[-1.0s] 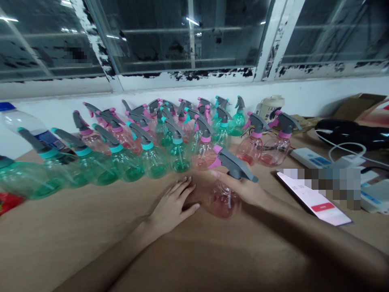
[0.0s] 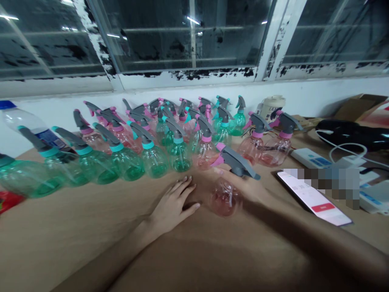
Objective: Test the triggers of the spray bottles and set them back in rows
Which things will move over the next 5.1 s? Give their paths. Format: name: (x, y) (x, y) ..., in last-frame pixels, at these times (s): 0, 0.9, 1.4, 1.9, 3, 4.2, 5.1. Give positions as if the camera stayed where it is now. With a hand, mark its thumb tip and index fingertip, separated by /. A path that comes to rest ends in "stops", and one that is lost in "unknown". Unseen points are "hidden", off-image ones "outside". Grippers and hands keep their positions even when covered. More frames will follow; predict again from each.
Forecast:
pink spray bottle with grey head: (226, 186) (230, 189) (228, 189) (228, 190) (235, 161) (233, 141) (233, 141)
pink spray bottle with grey head: (253, 144) (253, 144) (253, 144) (253, 144) (253, 144) hidden (258, 202)
right hand: (215, 171)/(218, 174) (218, 174)/(218, 175) (215, 176)/(216, 181) (216, 178)/(219, 178) (235, 166)/(239, 152) unknown

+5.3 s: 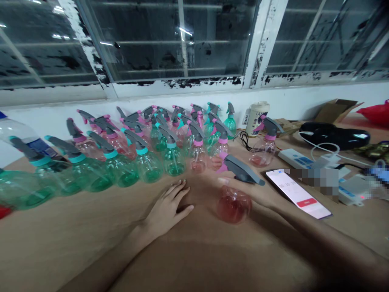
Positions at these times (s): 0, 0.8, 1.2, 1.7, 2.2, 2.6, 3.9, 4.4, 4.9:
pink spray bottle with grey head: (235, 195) (221, 187) (225, 183) (230, 175) (237, 175) (237, 174) (239, 179) (239, 181) (239, 183)
right hand: (222, 181)/(221, 174) (209, 173)/(214, 176) (209, 175)/(210, 173) (213, 171)/(213, 167) (214, 174)/(224, 176) (222, 172)/(222, 167) (226, 173)/(222, 172) (223, 174)/(226, 176) (226, 175)/(224, 176)

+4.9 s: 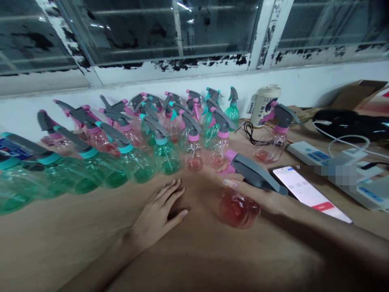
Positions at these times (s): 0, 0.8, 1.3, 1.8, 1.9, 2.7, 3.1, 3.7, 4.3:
pink spray bottle with grey head: (241, 197) (241, 198) (243, 201) (244, 204) (248, 203) (247, 144) (246, 141) stops
pale pink spray bottle with grey head: (273, 140) (273, 140) (273, 140) (273, 140) (273, 140) (273, 140) (273, 140) (282, 137) (301, 208)

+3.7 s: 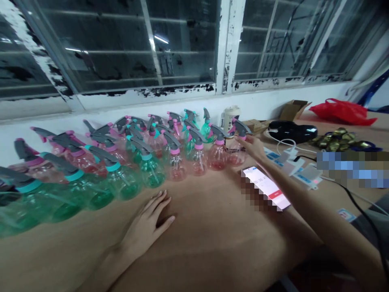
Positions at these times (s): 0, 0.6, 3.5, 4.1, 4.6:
pale pink spray bottle with grey head: (237, 146) (230, 182) (199, 200) stops
right hand: (237, 136)/(239, 141) (230, 176)/(231, 176) (187, 190)/(191, 190) (186, 192)/(187, 187) (186, 190)/(191, 190)

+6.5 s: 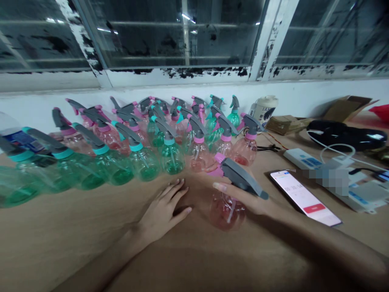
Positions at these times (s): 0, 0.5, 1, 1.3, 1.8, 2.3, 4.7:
pale pink spray bottle with grey head: (229, 200) (230, 200) (230, 201) (229, 202) (268, 176) (272, 142) (269, 146)
green spray bottle with grey head: (16, 187) (16, 187) (16, 187) (16, 187) (16, 187) hidden (92, 231)
left hand: (190, 209)/(188, 189) (190, 210)/(188, 189) (190, 209)/(187, 189) (190, 209)/(188, 189) (189, 208)/(187, 189) (188, 206)/(187, 187) (113, 249)/(96, 216)

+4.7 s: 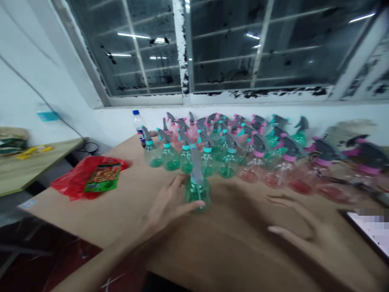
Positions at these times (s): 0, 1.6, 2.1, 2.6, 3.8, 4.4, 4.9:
green spray bottle with grey head: (198, 185) (300, 190) (300, 189) (300, 187) hidden (301, 187) (300, 191)
left hand: (201, 202)/(191, 180) (249, 210)/(252, 194) (250, 211)/(253, 197) stops

